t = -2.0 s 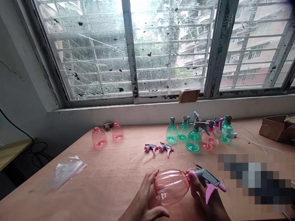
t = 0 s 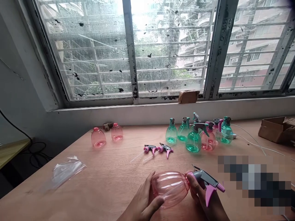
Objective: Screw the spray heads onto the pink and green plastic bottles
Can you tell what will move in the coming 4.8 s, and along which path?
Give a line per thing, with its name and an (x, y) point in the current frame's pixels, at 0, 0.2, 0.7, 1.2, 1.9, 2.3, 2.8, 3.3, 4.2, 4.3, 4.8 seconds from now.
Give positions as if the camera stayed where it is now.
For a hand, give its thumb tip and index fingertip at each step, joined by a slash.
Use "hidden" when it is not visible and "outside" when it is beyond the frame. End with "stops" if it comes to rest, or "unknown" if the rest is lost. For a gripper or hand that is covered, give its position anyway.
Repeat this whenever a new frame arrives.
left hand: (160, 201)/(154, 172) outside/(153, 171) (158, 194)/(158, 175) (158, 192)/(162, 181) (164, 220)/(157, 174) outside/(157, 174) (162, 209)/(158, 174) (162, 211)/(157, 173) (159, 203)/(155, 172) (157, 198)/(155, 172) (158, 202)/(156, 174)
right hand: (185, 176)/(192, 188) (186, 175)/(192, 188) (185, 177)/(188, 181) unknown

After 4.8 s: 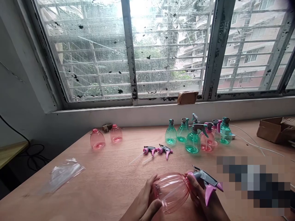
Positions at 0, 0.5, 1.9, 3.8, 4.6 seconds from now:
left hand: (158, 204)/(156, 175) outside/(153, 172) (159, 204)/(157, 175) (165, 218)/(155, 174) (164, 218)/(154, 174)

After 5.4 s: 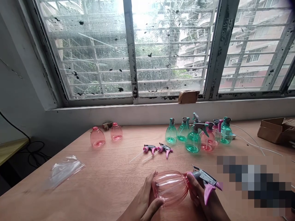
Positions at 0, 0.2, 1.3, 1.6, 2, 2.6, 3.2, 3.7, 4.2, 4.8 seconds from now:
left hand: (158, 202)/(155, 172) (166, 219)/(155, 172) (163, 212)/(156, 173) outside/(155, 172) (162, 214)/(155, 173) outside/(156, 175) outside/(155, 175) outside/(155, 173) outside/(155, 173) outside/(159, 177)
right hand: (185, 175)/(191, 188) (185, 176)/(188, 185) (187, 175)/(193, 187) (190, 175)/(194, 188) (191, 176)/(192, 188) (189, 177)/(189, 185) (188, 177)/(186, 187) (190, 180)/(192, 191) (190, 179)/(192, 190) (190, 178)/(186, 178)

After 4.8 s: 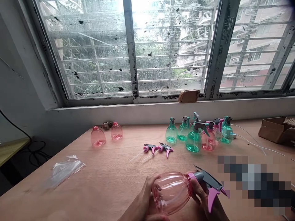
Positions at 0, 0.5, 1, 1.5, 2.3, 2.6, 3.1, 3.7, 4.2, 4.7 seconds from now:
pink translucent plastic bottle: (171, 192) (175, 169) (178, 142) stops
pink and grey spray head: (209, 181) (206, 162) (180, 129) stops
pink translucent plastic bottle: (98, 138) (98, 138) (98, 138) (98, 138) (109, 151) (138, 187) (158, 181) (145, 174) (149, 173) (154, 177)
pink and grey spray head: (165, 147) (165, 147) (165, 147) (165, 147) (161, 151) (169, 162) (203, 150) (192, 167) (195, 168) (198, 163)
left hand: outside/(159, 177) outside/(156, 172) outside/(158, 176) (125, 145)/(120, 135) (114, 152)/(109, 145) (144, 201)/(132, 170) (161, 193)/(150, 166) (146, 179)/(136, 165) (145, 178)/(138, 166) (153, 186)/(143, 165)
right hand: (191, 178)/(186, 177) (188, 161)/(186, 160) (177, 130)/(181, 132) (180, 142)/(183, 139) (158, 156)/(159, 150) (168, 165)/(169, 165) (203, 161)/(199, 157) (190, 177)/(187, 171) (190, 176)/(186, 170) (195, 170)/(189, 165)

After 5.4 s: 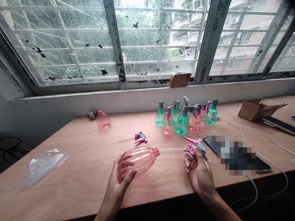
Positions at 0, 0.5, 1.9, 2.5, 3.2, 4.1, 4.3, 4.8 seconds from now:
pink translucent plastic bottle: (137, 162) (143, 167) (154, 170) (155, 172) (154, 173) (153, 173) (154, 173) (155, 180)
pink and grey spray head: (198, 147) (184, 151) (184, 155) stops
left hand: (133, 165)/(127, 153) (139, 172)/(131, 154) (150, 191)/(141, 156) (149, 191)/(142, 157) (148, 190)/(140, 157) (143, 177)/(140, 158) (150, 193)/(141, 160) (147, 191)/(142, 160)
right hand: (195, 147)/(189, 147) (178, 157)/(175, 160) (172, 159)/(177, 170) (174, 158)/(177, 170) (173, 159)/(176, 171) (173, 160)/(174, 168) (173, 159)/(174, 166) (173, 160)/(174, 168)

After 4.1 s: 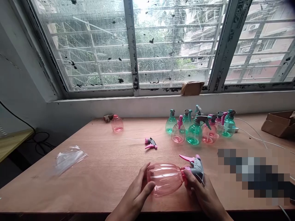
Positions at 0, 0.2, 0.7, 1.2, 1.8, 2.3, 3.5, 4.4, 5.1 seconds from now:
pink translucent plastic bottle: (165, 179) (166, 179) (167, 186) (166, 182) (164, 181) (165, 180) (164, 180) (164, 179) (165, 178)
left hand: (154, 182)/(151, 163) (161, 199)/(153, 165) (158, 196)/(153, 165) (157, 191)/(152, 164) (153, 183)/(152, 163) (155, 189)/(152, 164) (158, 196)/(149, 162) (152, 181)/(147, 160) (156, 188)/(151, 162)

